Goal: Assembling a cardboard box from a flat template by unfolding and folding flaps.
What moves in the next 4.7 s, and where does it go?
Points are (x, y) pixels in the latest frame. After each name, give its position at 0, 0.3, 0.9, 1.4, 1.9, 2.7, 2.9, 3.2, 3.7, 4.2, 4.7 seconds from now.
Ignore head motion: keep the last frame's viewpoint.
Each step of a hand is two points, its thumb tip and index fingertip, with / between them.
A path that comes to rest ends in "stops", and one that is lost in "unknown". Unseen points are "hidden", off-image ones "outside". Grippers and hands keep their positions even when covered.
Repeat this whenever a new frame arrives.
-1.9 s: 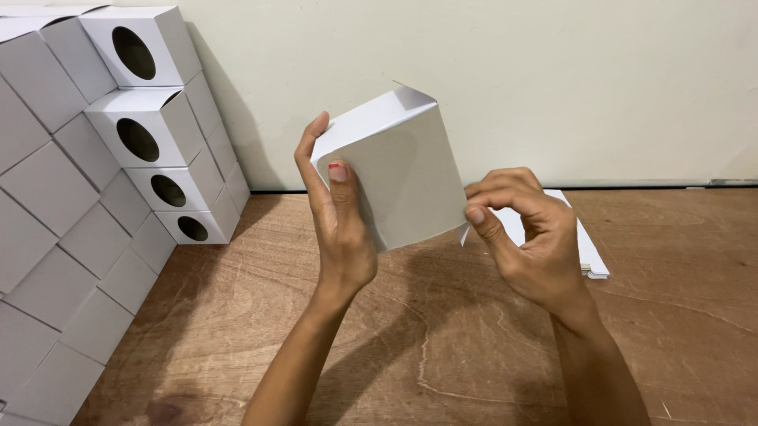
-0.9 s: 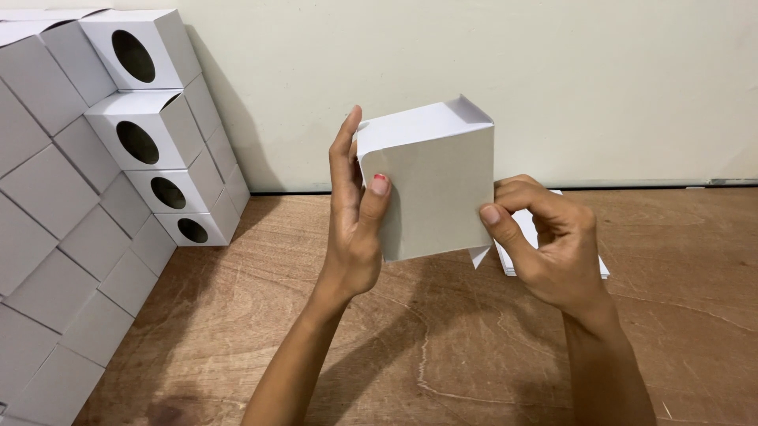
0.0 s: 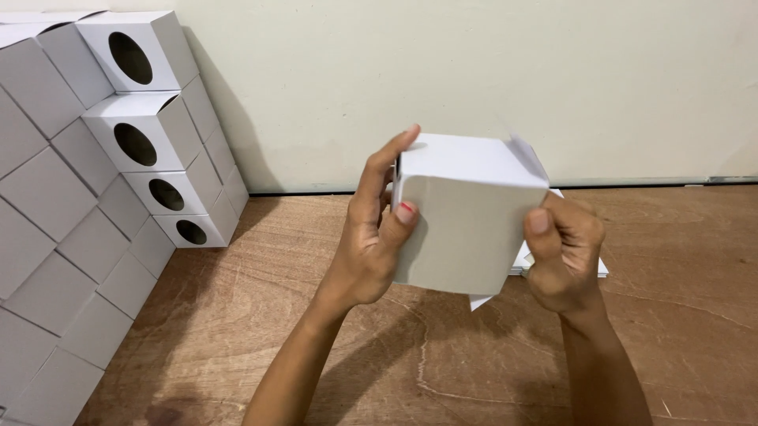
white cardboard box with oval window: (468, 213) (473, 215) (423, 190) (415, 167) (436, 183) (432, 186) (431, 187) (432, 185) (439, 220) (449, 231) (474, 184)
left hand: (406, 207)/(410, 134) (414, 210)/(420, 138) (337, 154)/(389, 122) (341, 149)/(387, 138) (359, 154)/(412, 143) (360, 152)/(408, 148) (358, 154)/(408, 151) (358, 154)/(411, 149) (382, 166)/(428, 181) (378, 164)/(427, 190) (448, 216)/(367, 122)
right hand: (535, 214)/(551, 251) (545, 205)/(564, 247) (585, 228)/(517, 212) (474, 257)/(476, 212) (493, 222)/(506, 216) (481, 297)/(474, 240) (459, 268)/(464, 266) (468, 275)/(472, 241) (525, 218)/(556, 172) (510, 207)/(539, 144) (527, 166)/(586, 137)

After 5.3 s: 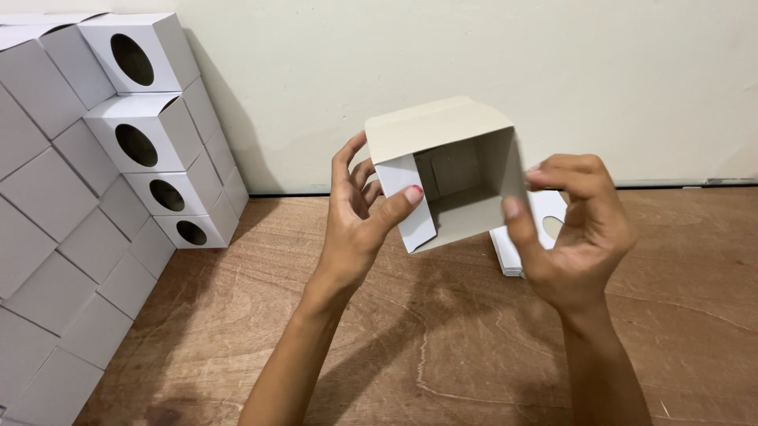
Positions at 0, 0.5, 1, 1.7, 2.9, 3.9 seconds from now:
white cardboard box with oval window: (448, 175) (453, 186) (464, 199) (462, 209) (486, 227) (461, 204)
left hand: (411, 193)/(369, 130) (429, 209)/(405, 148) (433, 222)/(418, 164) (420, 210)/(428, 157) (444, 270)/(438, 154) (404, 226)/(377, 118)
right hand: (514, 198)/(534, 181) (509, 188)/(520, 189) (516, 202)/(553, 188) (514, 197)/(516, 153) (531, 179)/(536, 175) (492, 257)/(516, 182)

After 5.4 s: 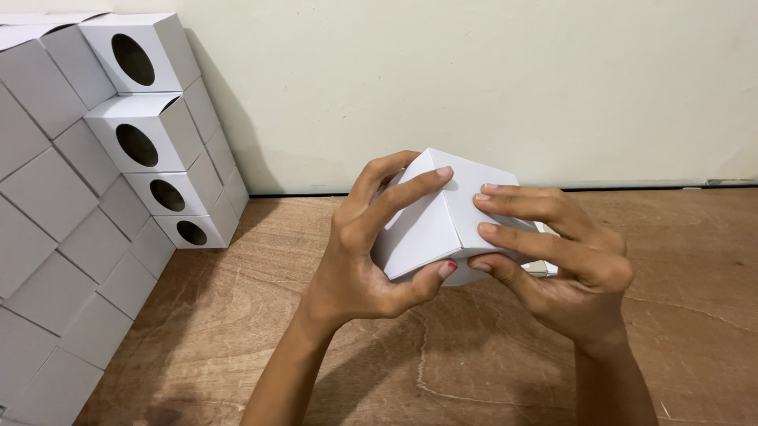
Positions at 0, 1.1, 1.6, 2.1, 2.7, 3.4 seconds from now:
white cardboard box with oval window: (448, 217) (449, 214) (437, 199) (451, 196) (457, 174) (473, 170)
left hand: (450, 263)/(441, 172) (441, 258)/(432, 169) (384, 209)/(379, 137) (384, 168)/(394, 123) (452, 224)/(399, 132) (409, 180)/(397, 148)
right hand: (474, 261)/(486, 233) (488, 258)/(491, 224) (502, 230)/(510, 206) (505, 224)/(534, 128) (483, 208)/(529, 138) (501, 190)/(526, 125)

